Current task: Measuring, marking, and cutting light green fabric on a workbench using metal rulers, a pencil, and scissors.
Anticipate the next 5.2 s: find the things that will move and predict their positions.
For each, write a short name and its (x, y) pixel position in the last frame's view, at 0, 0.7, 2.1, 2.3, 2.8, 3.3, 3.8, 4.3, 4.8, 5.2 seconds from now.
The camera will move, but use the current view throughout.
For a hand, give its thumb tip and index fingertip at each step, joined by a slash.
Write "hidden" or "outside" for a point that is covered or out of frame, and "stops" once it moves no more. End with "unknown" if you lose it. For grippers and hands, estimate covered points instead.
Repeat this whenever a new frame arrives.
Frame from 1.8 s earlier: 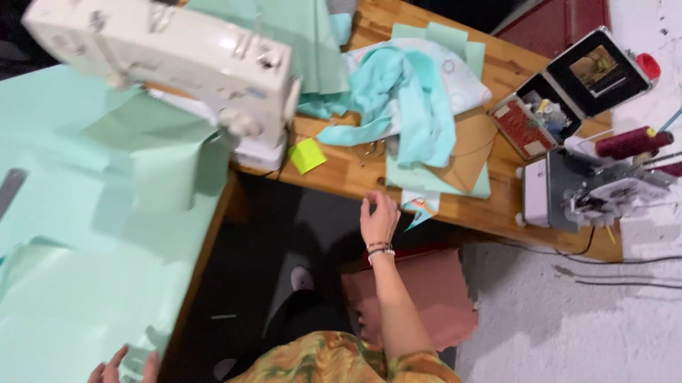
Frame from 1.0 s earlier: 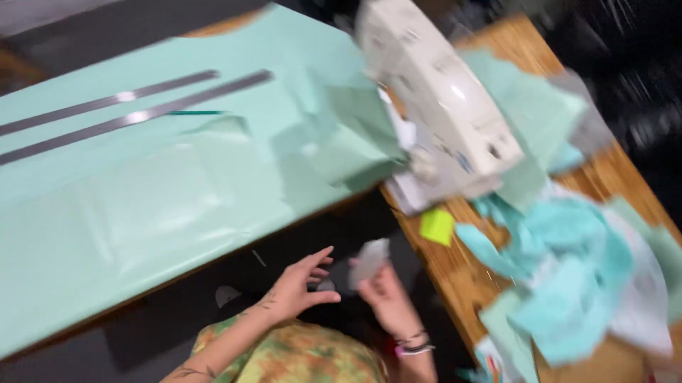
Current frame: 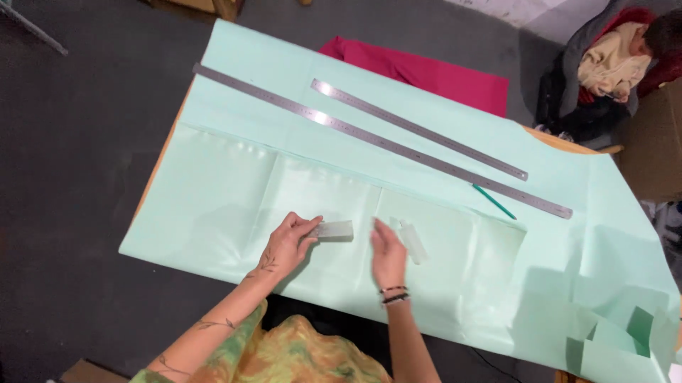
translucent plastic pin box: (334, 230) (312, 216) (287, 110) stops
light green fabric sheet: (362, 207) (362, 207) (362, 207) (362, 207) (362, 207) (362, 207) (362, 207) (376, 193) stops
sewing pin: hidden hidden hidden hidden (349, 181) (352, 176) (215, 137) (220, 141) (215, 137) (215, 139)
left hand: (314, 238)/(319, 220) (296, 228)/(305, 210) (210, 143)/(197, 125) (277, 195)/(278, 179) (285, 196)/(278, 161) (225, 159)/(200, 126) (211, 154)/(200, 128) (202, 142)/(174, 128) (203, 135)/(191, 138) (210, 140)/(208, 142)
right hand: (375, 233)/(377, 221) (335, 213)/(335, 205) (340, 155)/(344, 152) (340, 156)/(350, 151) (359, 177)/(357, 175) (359, 175)/(359, 171) (215, 134)/(213, 132) (217, 143)/(217, 141) stops

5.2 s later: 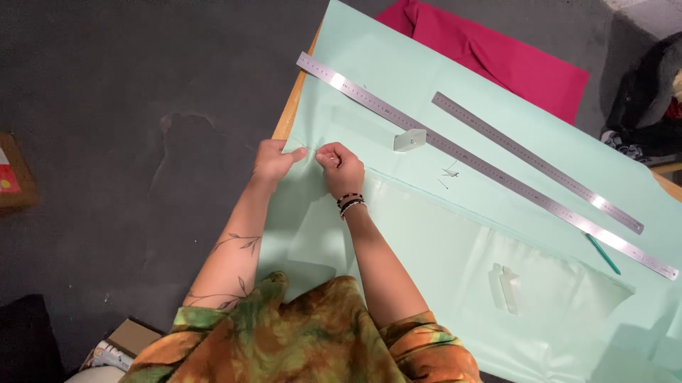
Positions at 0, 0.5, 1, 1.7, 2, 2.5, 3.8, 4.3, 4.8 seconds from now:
left hand: (305, 151)/(299, 149) (307, 149)/(301, 148) (297, 157)/(280, 133) (284, 283)/(258, 261) (305, 277)/(275, 252) (407, 206)/(390, 177) (423, 220)/(425, 198) stops
right hand: (319, 158)/(319, 157) (313, 155)/(335, 155) (324, 162)/(326, 152) (317, 187)/(305, 165) (415, 190)/(418, 181) (447, 185)/(447, 181) (437, 201)/(435, 203) (433, 202)/(433, 204) (431, 201)/(432, 203)

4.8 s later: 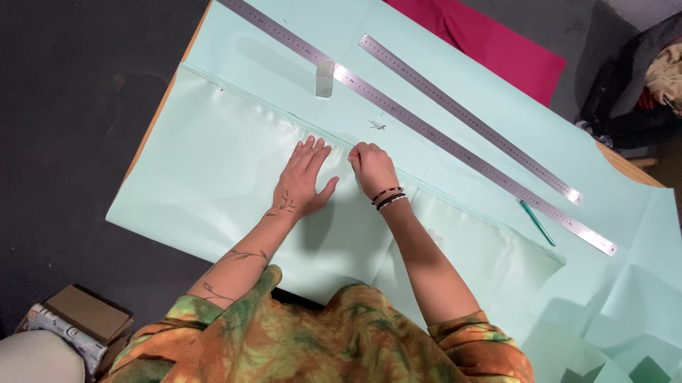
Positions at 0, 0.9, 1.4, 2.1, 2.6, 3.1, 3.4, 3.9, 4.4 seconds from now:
sewing pin: hidden hidden hidden hidden (427, 173) (482, 245) (550, 267) (549, 257) (544, 256)
left hand: (339, 178)/(333, 150) (340, 188)/(334, 155) (341, 191)/(339, 157) (309, 164)/(280, 127) (403, 235)/(405, 201) (422, 241)/(431, 212) (468, 255)/(467, 224) (533, 291)/(541, 262) (536, 292)/(551, 267)
right hand: (353, 159)/(355, 161) (353, 158)/(353, 162) (344, 157)/(358, 153) (376, 135)/(379, 127) (429, 174)/(428, 169) (484, 240)/(480, 240) (546, 267)/(544, 266) (554, 260)/(551, 257) (547, 261)/(546, 257)

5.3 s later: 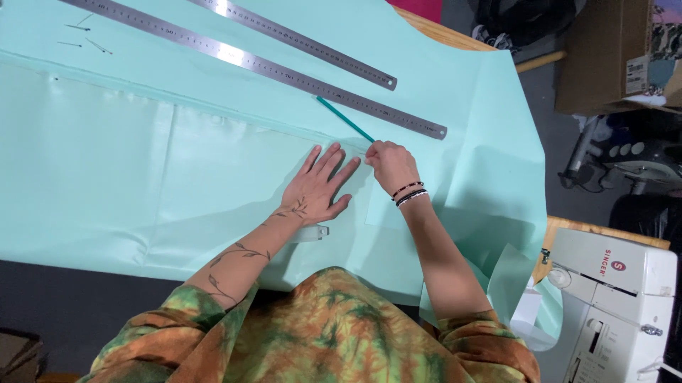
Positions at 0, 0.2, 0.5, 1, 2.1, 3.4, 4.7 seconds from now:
left hand: (352, 195)/(358, 158) (349, 196)/(350, 158) (349, 197)/(347, 157) (351, 200)/(351, 159) (286, 184)/(292, 157) (240, 155)/(228, 127) (248, 152)/(220, 123)
right hand: (371, 160)/(371, 157) (371, 159)/(371, 159) (370, 159)/(370, 159) (365, 156)/(366, 157) (121, 67)/(121, 48) (253, 129)/(253, 126) (243, 122)/(243, 125)

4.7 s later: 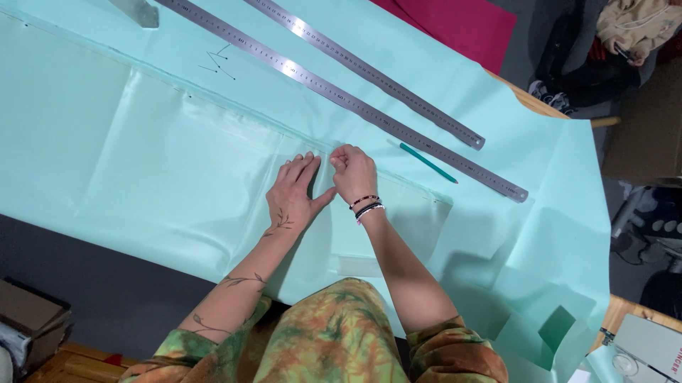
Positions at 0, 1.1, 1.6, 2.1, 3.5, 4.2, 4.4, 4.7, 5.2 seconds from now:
translucent plastic pin box: (136, 11) (136, 11) (136, 11) (136, 11) (128, 35) (162, 49) (184, 55) (181, 43) (175, 44)
small bunch of sewing pins: (218, 63) (218, 63) (218, 63) (218, 63) (225, 79) (210, 75) (197, 55) hidden hidden
left hand: (336, 188)/(317, 159) (335, 198)/(323, 162) (259, 246)/(240, 217) (168, 136)/(143, 107) (128, 45)/(120, 15) (153, 53)/(147, 24) (170, 59)/(167, 31) (175, 52)/(171, 27) (178, 51)/(172, 24)
right hand: (333, 159)/(333, 161) (385, 204)/(388, 201) (422, 180)/(429, 174) (291, 173)/(293, 166) (217, 84)/(226, 75) (208, 62)/(211, 66) (197, 60)/(200, 66) (176, 26)/(182, 20) (234, 68)/(241, 77)

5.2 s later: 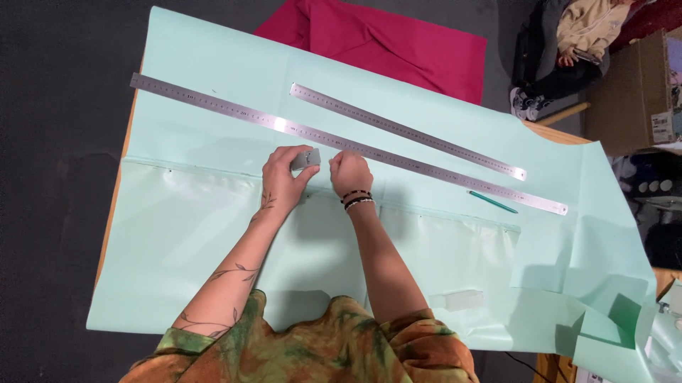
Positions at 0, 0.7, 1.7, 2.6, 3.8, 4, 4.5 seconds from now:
translucent plastic pin box: (306, 160) (312, 161) (469, 197) (529, 229) (417, 171) (415, 163) (415, 163)
left hand: (318, 168)/(310, 149) (328, 171)/(320, 150) (484, 214)/(487, 197) (538, 252)/(552, 232) (412, 203)/(401, 169) (300, 223)/(297, 202) (124, 278)/(135, 273)
right hand: (332, 160)/(337, 165) (347, 156)/(347, 147) (515, 290)/(516, 284) outside outside outside outside

